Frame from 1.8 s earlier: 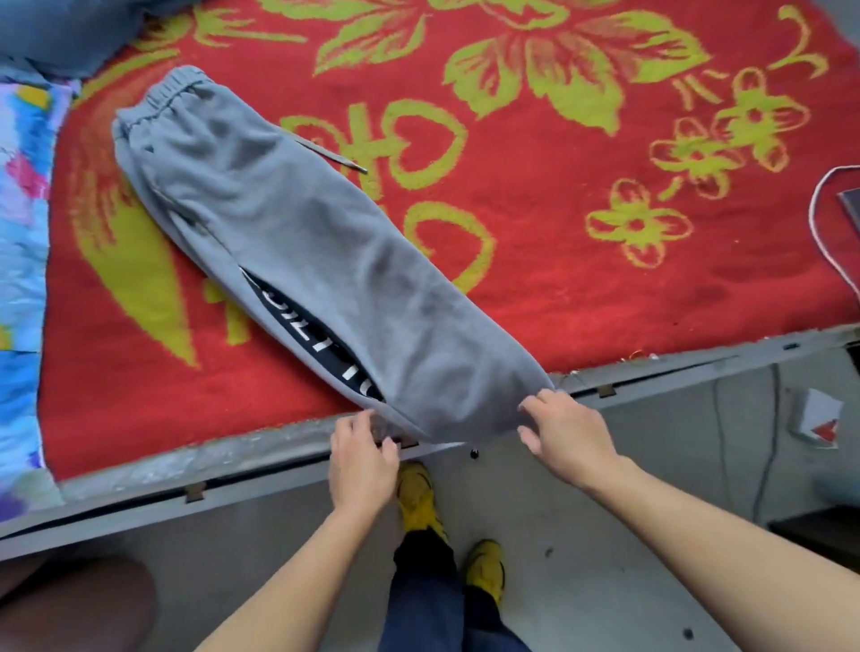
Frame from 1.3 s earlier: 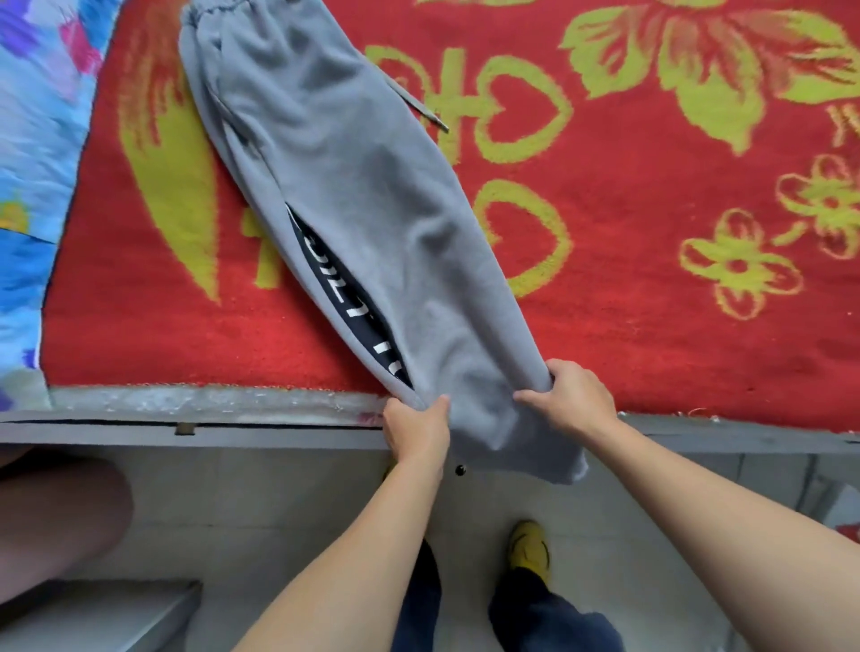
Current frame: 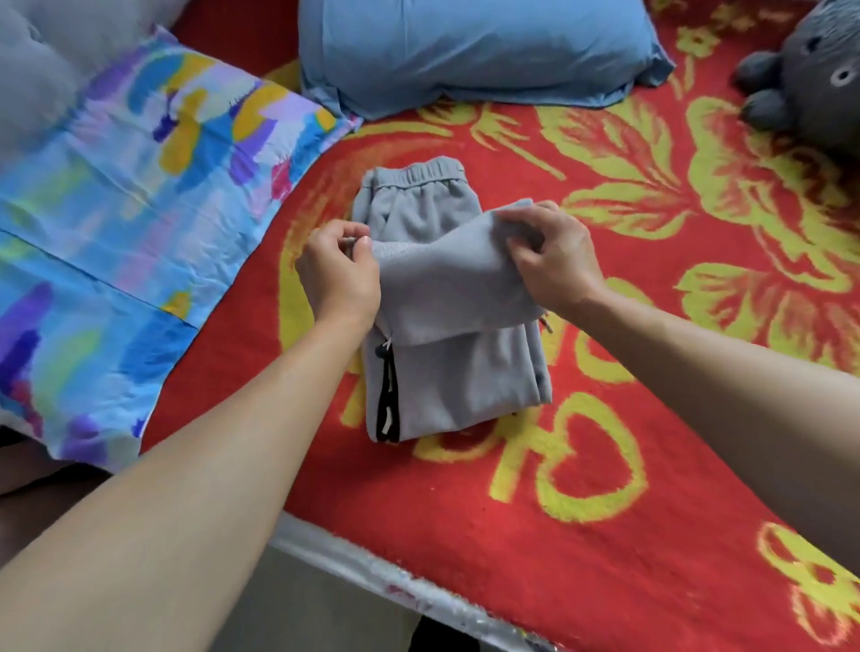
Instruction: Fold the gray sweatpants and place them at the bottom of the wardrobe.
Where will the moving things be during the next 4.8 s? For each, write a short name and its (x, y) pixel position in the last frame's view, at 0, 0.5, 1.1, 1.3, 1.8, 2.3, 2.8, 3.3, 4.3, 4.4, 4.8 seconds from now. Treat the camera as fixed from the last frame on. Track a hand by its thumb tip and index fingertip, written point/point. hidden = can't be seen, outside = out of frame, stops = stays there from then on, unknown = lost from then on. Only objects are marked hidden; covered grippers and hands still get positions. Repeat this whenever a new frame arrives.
gray sweatpants: (446, 302) (433, 289) (439, 295) (455, 347) (438, 284) (437, 312) (424, 389) outside hidden hidden hidden
left hand: (360, 238)/(366, 231) (391, 336)/(388, 322) (421, 385)/(385, 352) (424, 443)/(399, 417) (376, 204)/(364, 235) (421, 287)/(414, 233) (408, 363)/(399, 311) outside/(194, 558) unknown
right hand: (515, 240)/(495, 217) (494, 340)/(487, 312) (498, 372)/(506, 327) (520, 426)/(520, 384) (490, 203)/(496, 235) (447, 285)/(461, 246) (448, 360)/(452, 318) (376, 614)/(309, 504) unknown

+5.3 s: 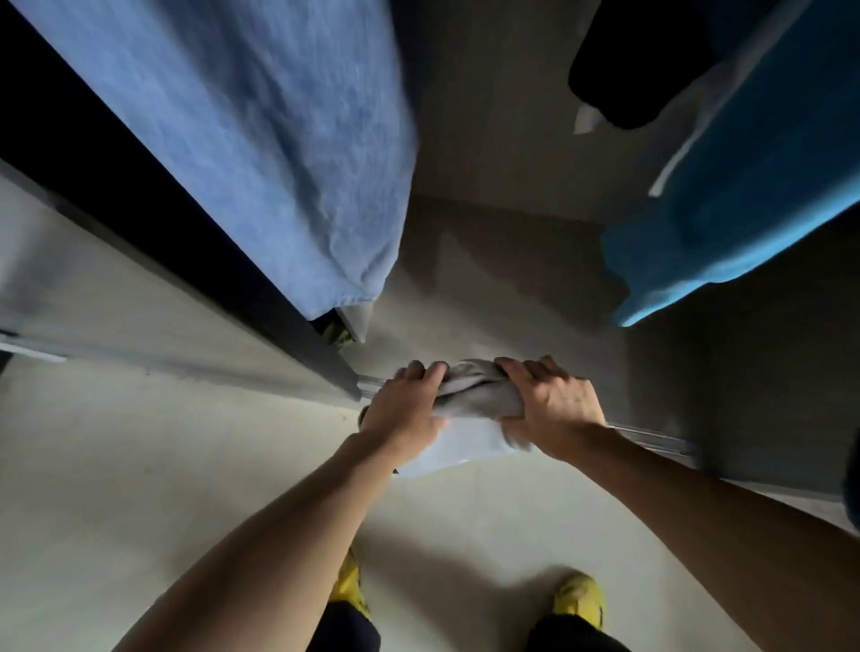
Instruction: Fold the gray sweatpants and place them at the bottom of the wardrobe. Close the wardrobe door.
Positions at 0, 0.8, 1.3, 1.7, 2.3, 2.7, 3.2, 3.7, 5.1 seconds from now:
gray sweatpants: (468, 417) (456, 319) (460, 318) (445, 334) (445, 334) (445, 334) (445, 334) (445, 334) hidden
left hand: (444, 414)/(441, 373) (451, 317)/(444, 302) (446, 325)/(446, 303) (407, 414)/(406, 414) (43, 535)/(73, 524) unknown
right hand: (501, 419)/(498, 359) (471, 326)/(479, 301) (467, 339)/(480, 314) (469, 431)/(483, 414) (456, 601)/(510, 526) unknown

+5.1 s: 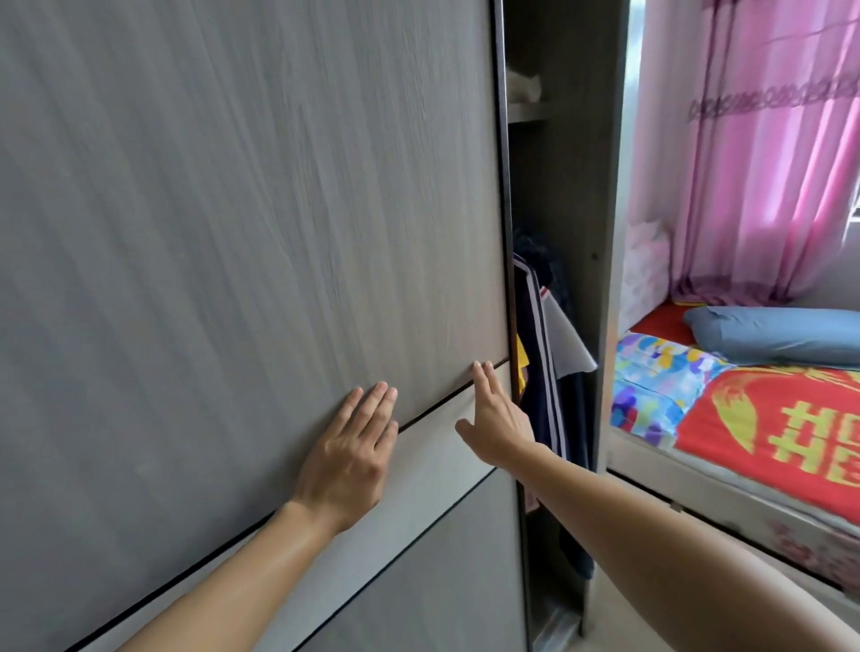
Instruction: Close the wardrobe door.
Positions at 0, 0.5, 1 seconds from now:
gray sliding wardrobe door: (275, 323) (368, 315) (399, 300)
left hand: (376, 446)/(385, 421) (465, 386)/(466, 365) (508, 364)/(506, 351)
right hand: (462, 420)/(476, 360) (539, 377)/(531, 334) (564, 356)/(564, 311)

